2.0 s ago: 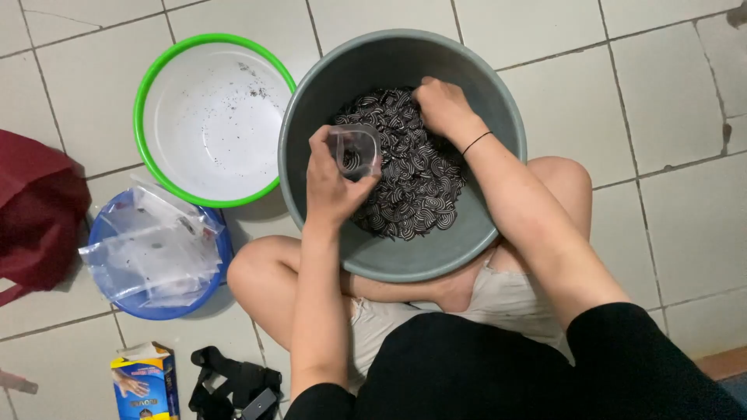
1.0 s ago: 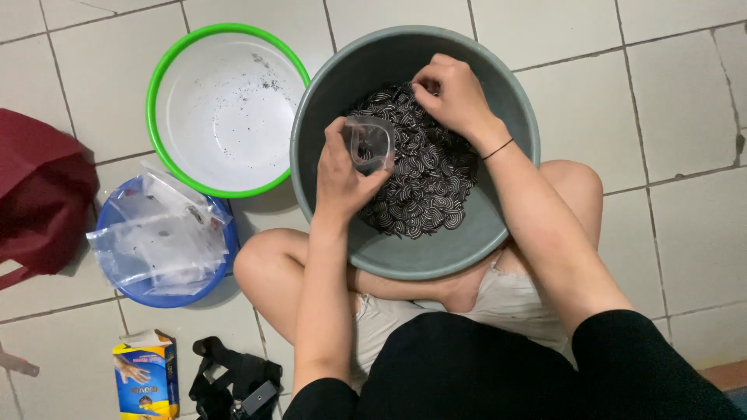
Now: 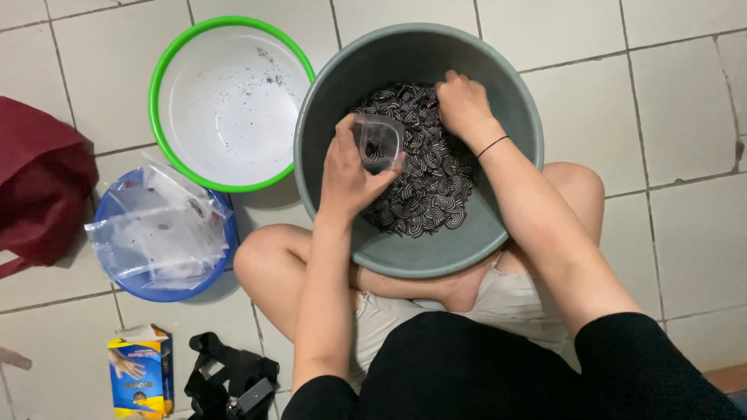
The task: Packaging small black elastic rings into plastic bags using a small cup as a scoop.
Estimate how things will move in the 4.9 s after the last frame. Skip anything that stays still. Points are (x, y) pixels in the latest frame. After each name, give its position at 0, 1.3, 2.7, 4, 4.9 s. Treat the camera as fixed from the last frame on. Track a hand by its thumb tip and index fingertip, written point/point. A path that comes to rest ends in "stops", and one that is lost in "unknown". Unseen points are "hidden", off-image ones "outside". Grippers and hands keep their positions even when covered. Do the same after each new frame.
clear plastic zip bag: (379, 142) (374, 144) (337, 138) (361, 136) (350, 130)
left hand: (400, 159)/(356, 116) (397, 161)/(353, 122) (360, 141)/(319, 114) (381, 157)/(346, 112) (375, 147)/(333, 111)
right hand: (448, 102)/(449, 95) (410, 92)/(404, 87) (438, 104)/(434, 96) (401, 94)/(398, 93) (429, 97)/(420, 83)

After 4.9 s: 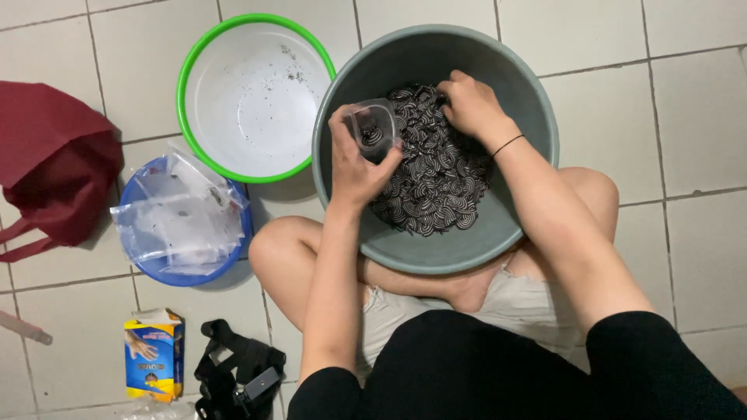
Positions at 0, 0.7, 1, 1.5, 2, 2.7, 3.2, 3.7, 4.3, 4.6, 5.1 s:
clear plastic zip bag: (373, 128) (375, 164) (403, 250) (409, 279) (406, 278) (398, 271) (375, 191) (372, 127) (383, 133) stops
left hand: (396, 145)/(359, 110) (409, 178)/(366, 136) (435, 269)/(402, 217) (426, 304)/(410, 233) (421, 305)/(409, 237) (418, 297)/(399, 231) (410, 217)/(368, 155) (397, 146)/(362, 104) (396, 156)/(371, 110) stops
right hand: (451, 106)/(442, 93) (568, 173)/(444, 149) (718, 285)/(523, 266) outside/(565, 321) (701, 376)/(519, 283) (651, 362)/(502, 279) (427, 139)/(422, 106) (421, 120)/(425, 86) (425, 109)/(426, 89) (426, 110)/(424, 92) (417, 99)/(423, 82)

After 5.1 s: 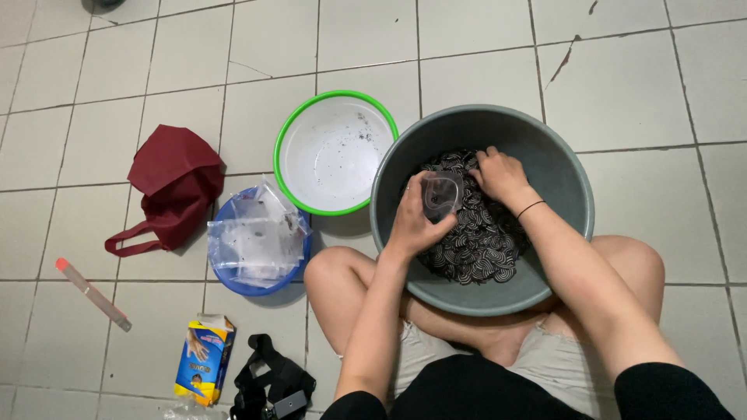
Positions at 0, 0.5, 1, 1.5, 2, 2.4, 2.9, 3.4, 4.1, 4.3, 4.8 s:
right hand: (475, 174)/(482, 160) (487, 172)/(488, 163) (488, 168)/(492, 164) (456, 170)/(454, 164) (453, 176)/(452, 175) (452, 182)/(455, 181) (466, 162)/(469, 150) (480, 188)/(482, 171) (489, 174)/(488, 170) stops

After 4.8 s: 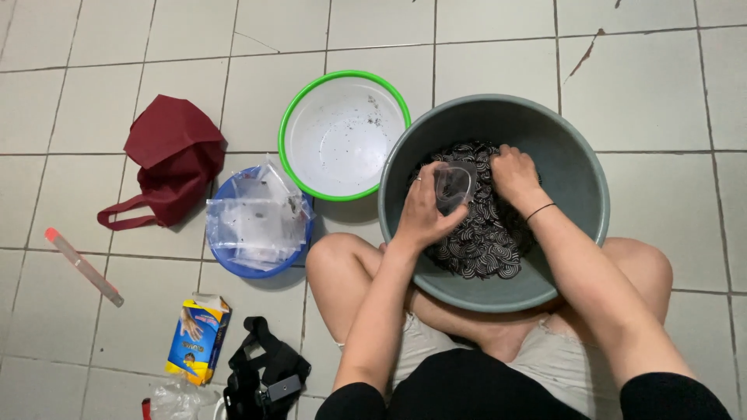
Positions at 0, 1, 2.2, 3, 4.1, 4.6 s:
right hand: (501, 168)/(500, 166) (503, 175)/(505, 169) (502, 174)/(503, 173) (486, 157)/(486, 151) (465, 177)/(465, 172) (468, 176)/(466, 171)

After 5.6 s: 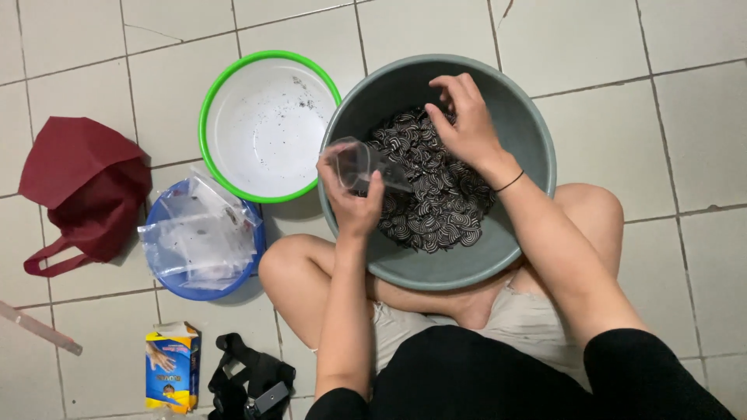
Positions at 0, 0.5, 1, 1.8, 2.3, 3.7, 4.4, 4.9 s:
clear plastic zip bag: (360, 167) (359, 165) (384, 173) (385, 174) (395, 173) (383, 170) stops
left hand: (375, 174)/(343, 146) (385, 173)/(337, 140) (399, 189)/(373, 157) (406, 193)/(371, 160) (413, 193)/(380, 152) (402, 188)/(365, 153) stops
right hand: (434, 108)/(433, 87) (448, 129)/(443, 128) (443, 127)/(437, 126) (434, 125)/(436, 120) (407, 144)/(397, 136) (432, 161)/(438, 146) (435, 158)/(435, 136) (439, 151)/(438, 130)

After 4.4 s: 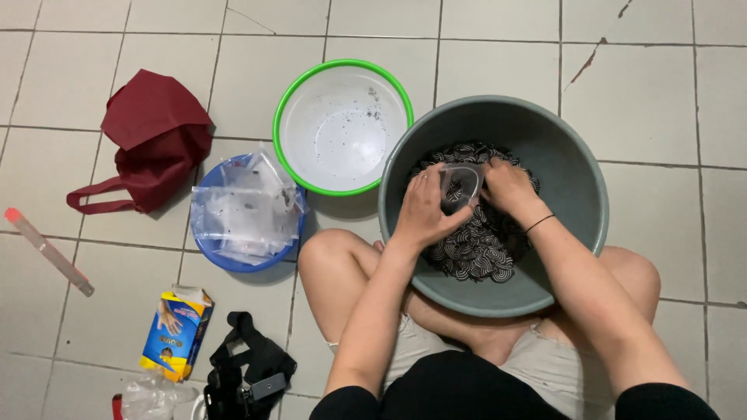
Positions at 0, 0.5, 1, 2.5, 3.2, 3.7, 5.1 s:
right hand: (485, 194)/(490, 174) (489, 189)/(493, 170) (493, 183)/(496, 170) (498, 153)/(503, 156) (506, 157)/(502, 163) (479, 175)/(483, 173) (508, 150)/(513, 139)

